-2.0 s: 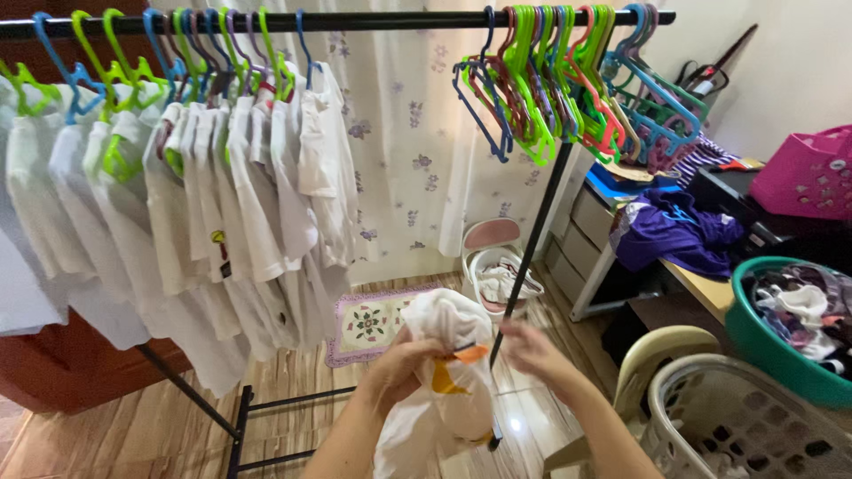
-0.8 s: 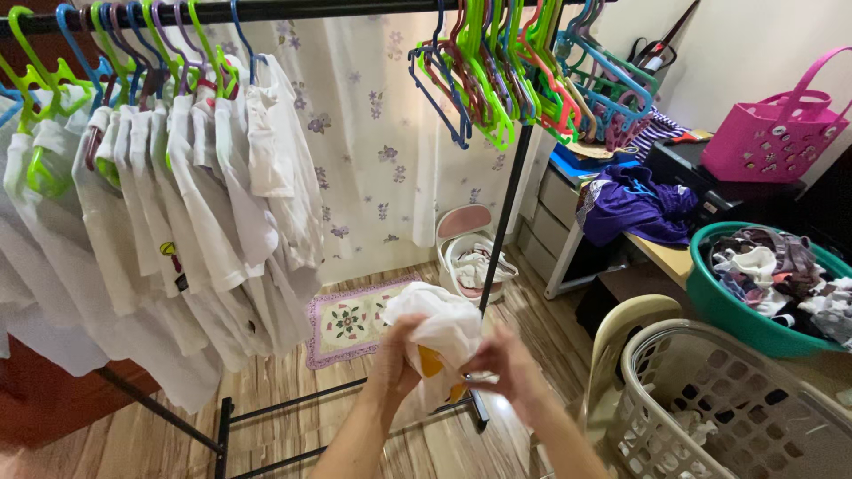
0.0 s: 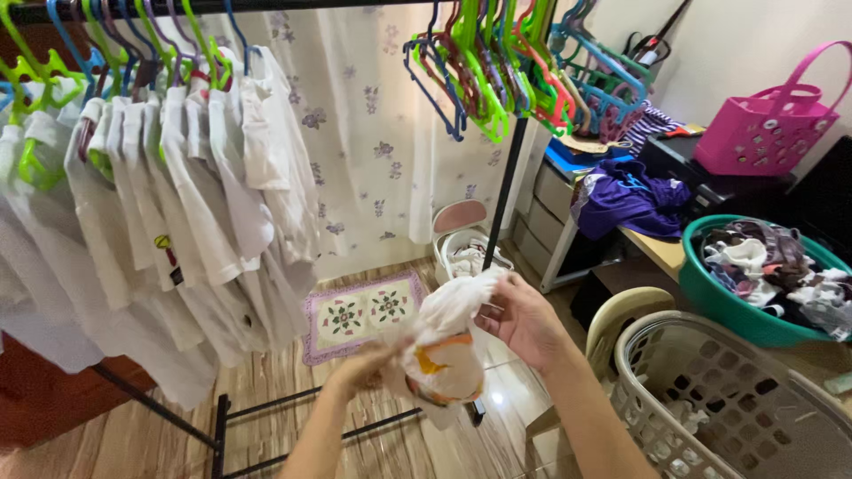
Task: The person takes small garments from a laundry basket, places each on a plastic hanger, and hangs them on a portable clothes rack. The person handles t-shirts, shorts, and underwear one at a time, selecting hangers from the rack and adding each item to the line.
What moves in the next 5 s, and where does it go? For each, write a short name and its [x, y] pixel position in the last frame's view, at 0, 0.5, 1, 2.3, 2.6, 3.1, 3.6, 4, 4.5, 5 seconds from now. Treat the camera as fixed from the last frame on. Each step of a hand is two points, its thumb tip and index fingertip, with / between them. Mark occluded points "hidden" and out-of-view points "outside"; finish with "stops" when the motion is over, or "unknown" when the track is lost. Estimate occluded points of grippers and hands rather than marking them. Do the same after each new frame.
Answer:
white t-shirt with excavator print: [446, 349] [463, 313] [450, 346] [402, 380] [424, 360] [473, 389] [536, 350] [571, 360] [574, 360] [506, 297]
left hand: [412, 338]/[406, 357] [450, 258]/[455, 258] [417, 301]/[407, 272] [412, 310]/[425, 303] [442, 316]/[454, 312] [469, 318]/[480, 317] [478, 305]/[495, 297] [523, 324]/[526, 304] [457, 298]/[482, 286] [394, 250]/[401, 237]
right hand: [500, 281]/[487, 276] [479, 289]/[485, 277] [468, 316]/[453, 302] [441, 294]/[432, 291] [457, 307]/[429, 311] [491, 301]/[471, 318] [598, 275]/[599, 267] [571, 284]/[561, 282] [648, 252]/[651, 250] [607, 225]/[614, 237]

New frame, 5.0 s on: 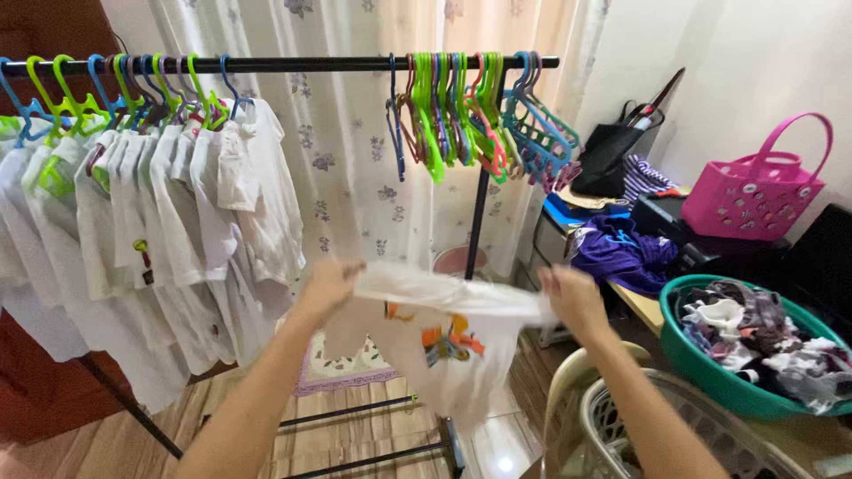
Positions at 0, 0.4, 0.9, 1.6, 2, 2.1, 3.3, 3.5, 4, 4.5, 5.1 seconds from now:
white t-shirt with excavator print: [446, 333] [361, 318] [334, 286] [409, 315] [489, 344] [515, 340] [593, 365] [553, 347] [496, 355] [416, 327] [362, 282]
red plastic hanger: [411, 117] [411, 117] [416, 123] [476, 203] [548, 253] [608, 274] [611, 236] [584, 232] [521, 235] [429, 218] [366, 204]
left hand: [349, 280]/[359, 270] [359, 225]/[368, 208] [347, 214]/[366, 200] [458, 242]/[471, 242] [498, 234]/[522, 226] [493, 243]/[520, 228] [530, 241]/[532, 231] [508, 227]/[516, 224] [486, 247]/[481, 235] [394, 217]/[393, 214] [334, 206]/[337, 203]
right hand: [541, 272]/[551, 284] [429, 114]/[439, 118] [427, 116]/[432, 115] [535, 218]/[511, 209] [595, 272]/[573, 268] [653, 255]/[624, 259] [632, 196]/[619, 221] [602, 203]/[590, 227] [533, 205]/[525, 224] [516, 225]/[516, 226] [430, 219]/[430, 206]

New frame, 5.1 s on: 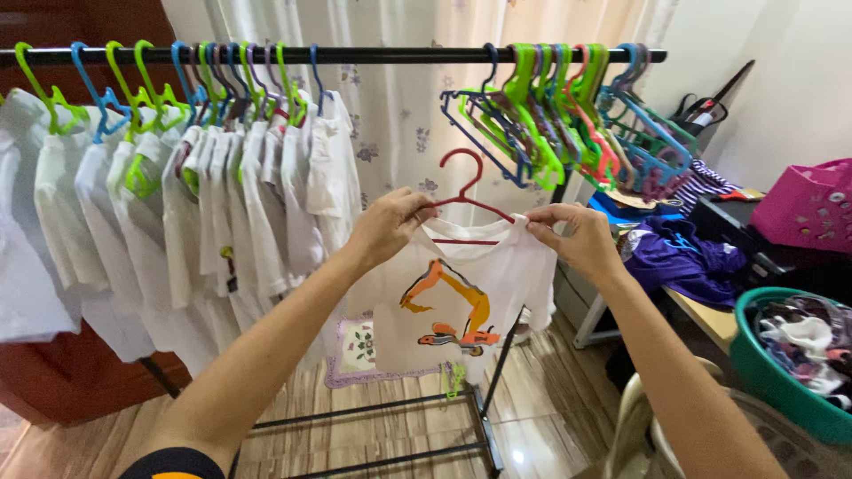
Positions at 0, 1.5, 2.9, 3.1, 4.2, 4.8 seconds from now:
white t-shirt with excavator print: [455, 293] [361, 228] hidden hidden hidden [347, 204]
red plastic hanger: [462, 210] [340, 89] hidden hidden hidden hidden
white t-shirt with green dinosaur print: hidden hidden outside outside [834, 473] [623, 419]
left hand: [430, 212]/[431, 209] [345, 146]/[341, 118] outside/[726, 475] outside/[720, 474] outside/[845, 372] [607, 380]/[609, 321]
right hand: [530, 228]/[529, 214] [357, 123]/[370, 117] outside outside outside [703, 363]/[687, 361]

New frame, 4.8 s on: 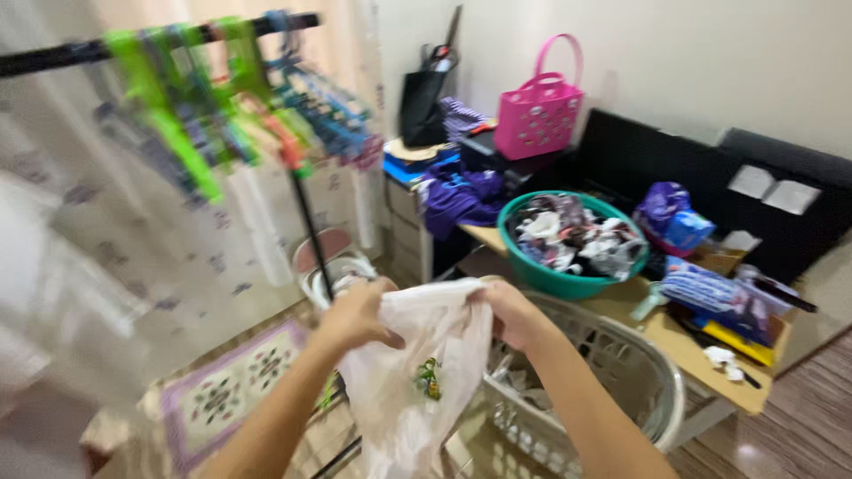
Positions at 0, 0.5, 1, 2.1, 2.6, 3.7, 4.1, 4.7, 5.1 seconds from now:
white t-shirt with green dinosaur print: [419, 373] [377, 383] [288, 346] [369, 370] [353, 393] [389, 363] [324, 380] [375, 391] [331, 374]
left hand: [400, 344]/[391, 288] [322, 379]/[344, 387] [195, 367]/[197, 344] [266, 348]/[288, 345] [274, 334]/[302, 316] [272, 333]/[299, 319] [323, 365]/[328, 336] [334, 398]/[349, 378] [324, 360]/[335, 340]
right hand: [464, 296]/[454, 299] [401, 286]/[391, 284] [419, 331]/[417, 320] [479, 303]/[468, 299] [430, 388]/[436, 386] [479, 349]/[469, 331] [393, 338]/[389, 330] [376, 303]/[380, 302] [385, 315]/[376, 320]

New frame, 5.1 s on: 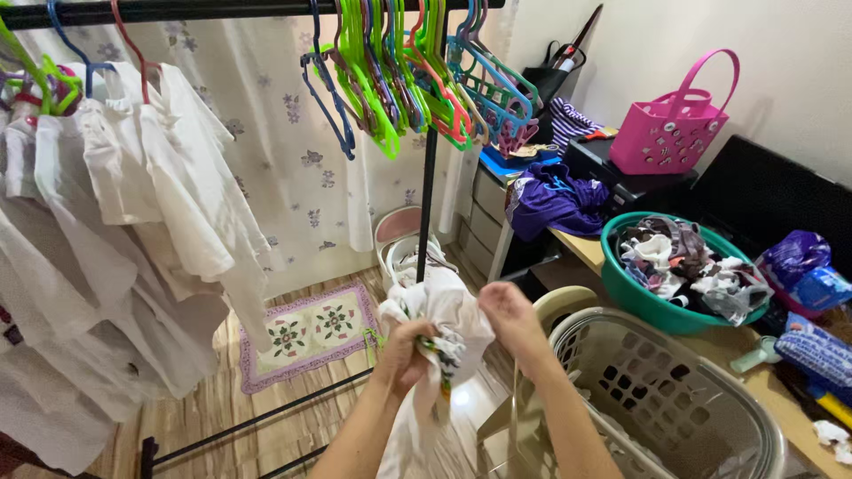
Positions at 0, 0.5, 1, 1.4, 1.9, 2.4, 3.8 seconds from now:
white t-shirt with green dinosaur print: [437, 339] [424, 342] [421, 347] [488, 333] [443, 311] [428, 315] [356, 400]
left hand: [434, 325]/[443, 308] [423, 323]/[435, 305] [357, 313]/[373, 314] [444, 372]/[444, 353] [457, 365]/[441, 355] [400, 311]/[392, 318] [310, 336]/[339, 331]
right hand: [494, 295]/[483, 299] [454, 310]/[443, 322] [508, 280]/[506, 283] [457, 243]/[457, 234] [493, 199]/[499, 195] [458, 232]/[468, 206] [443, 310]/[443, 307]

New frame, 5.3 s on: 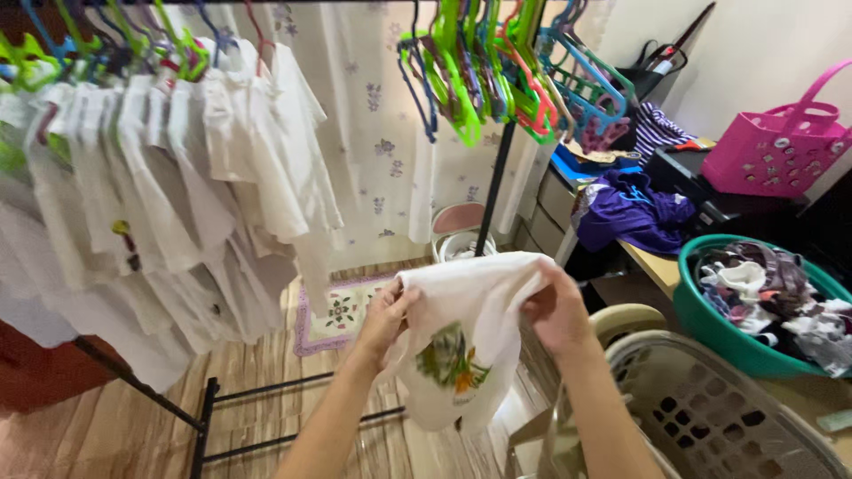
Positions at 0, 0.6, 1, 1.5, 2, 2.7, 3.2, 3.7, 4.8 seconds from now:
white t-shirt with green dinosaur print: [463, 333] [508, 278] [516, 330] [550, 352] [503, 307] [423, 314] [366, 320] [387, 320] [504, 344]
mauve plastic hanger: hidden hidden hidden hidden hidden [449, 68] [451, 69] [432, 86] [519, 248]
left hand: [415, 306]/[419, 296] [459, 252]/[462, 249] [519, 242]/[536, 240] [489, 304]/[470, 317] [459, 221]/[471, 214] [376, 246]/[380, 220] [364, 269]/[372, 251] [369, 271]/[375, 250] [426, 270]/[440, 265]
right hand: [537, 271]/[523, 273] [574, 255]/[566, 244] [529, 260]/[539, 231] [594, 267]/[583, 276] [591, 256]/[579, 256] [490, 197]/[477, 193] [447, 71]/[460, 68] [444, 75]/[459, 73] [554, 257]/[553, 247]

